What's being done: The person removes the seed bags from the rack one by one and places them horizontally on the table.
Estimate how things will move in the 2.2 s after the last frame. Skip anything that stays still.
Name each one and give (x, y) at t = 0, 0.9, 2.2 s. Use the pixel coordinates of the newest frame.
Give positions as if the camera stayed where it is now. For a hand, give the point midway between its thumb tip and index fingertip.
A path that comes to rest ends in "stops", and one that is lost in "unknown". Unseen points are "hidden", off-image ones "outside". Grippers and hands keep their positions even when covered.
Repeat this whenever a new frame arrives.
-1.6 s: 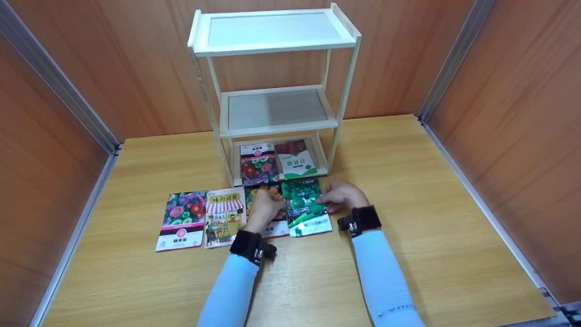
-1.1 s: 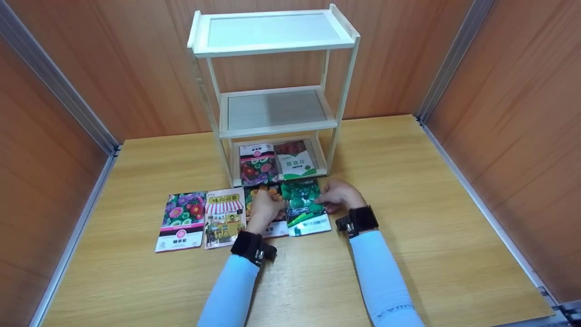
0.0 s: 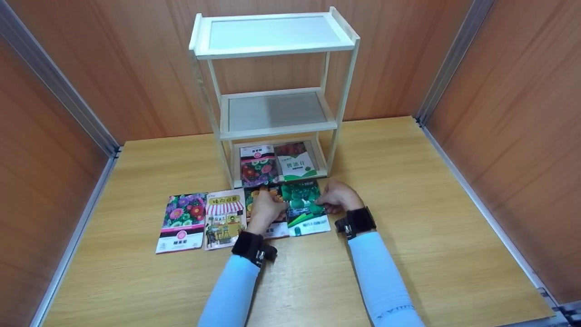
left hand: (280, 205) (265, 172) (254, 165)
right hand: (315, 204) (304, 176) (258, 173)

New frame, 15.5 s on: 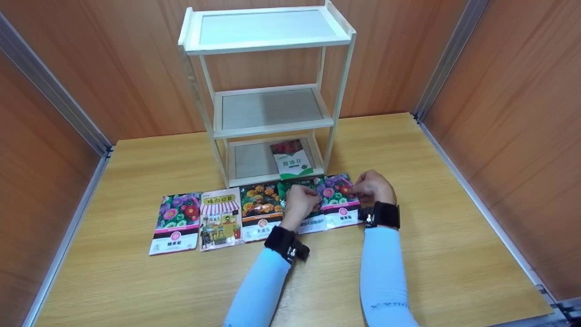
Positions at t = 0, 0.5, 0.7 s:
left hand: (315, 197) (314, 183) (308, 175)
right hand: (348, 191) (347, 173) (337, 166)

